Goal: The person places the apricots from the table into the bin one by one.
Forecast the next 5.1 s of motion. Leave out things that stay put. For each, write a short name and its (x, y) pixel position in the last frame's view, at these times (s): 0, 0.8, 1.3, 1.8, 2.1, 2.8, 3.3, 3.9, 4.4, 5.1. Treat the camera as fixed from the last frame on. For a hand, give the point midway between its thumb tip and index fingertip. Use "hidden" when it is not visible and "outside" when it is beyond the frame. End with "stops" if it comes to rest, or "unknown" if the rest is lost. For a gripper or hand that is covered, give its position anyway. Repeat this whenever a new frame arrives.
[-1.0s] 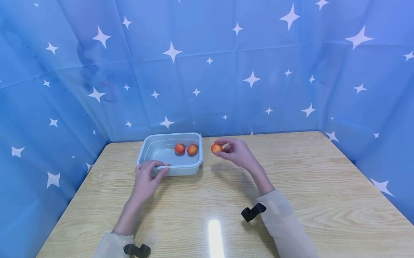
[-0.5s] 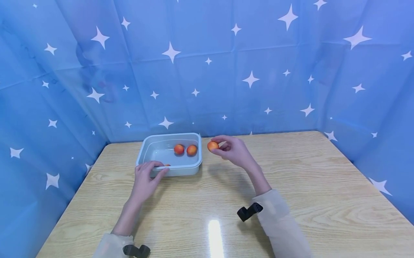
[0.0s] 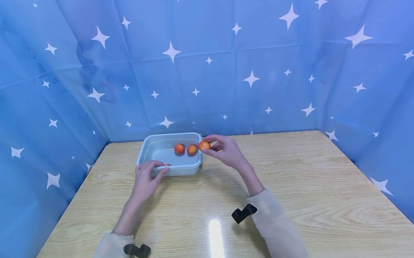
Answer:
orange-red apricot: (204, 146) (188, 165) stops
right hand: (208, 146) (200, 153) (203, 150) (211, 146) (216, 145) (225, 145) (229, 147) (230, 154) (231, 155) (225, 147)

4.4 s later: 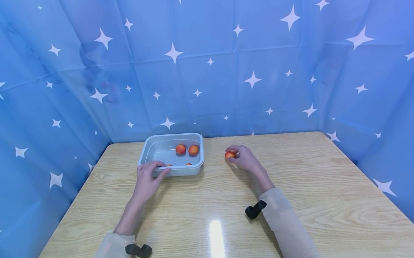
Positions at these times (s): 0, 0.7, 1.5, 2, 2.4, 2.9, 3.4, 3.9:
orange-red apricot: (230, 156) (225, 148) (214, 142) (208, 142) (198, 147) (181, 157) (181, 157) hidden
right hand: (232, 155) (226, 147) (217, 142) (210, 143) (201, 147) (199, 150) (203, 150) (209, 151)

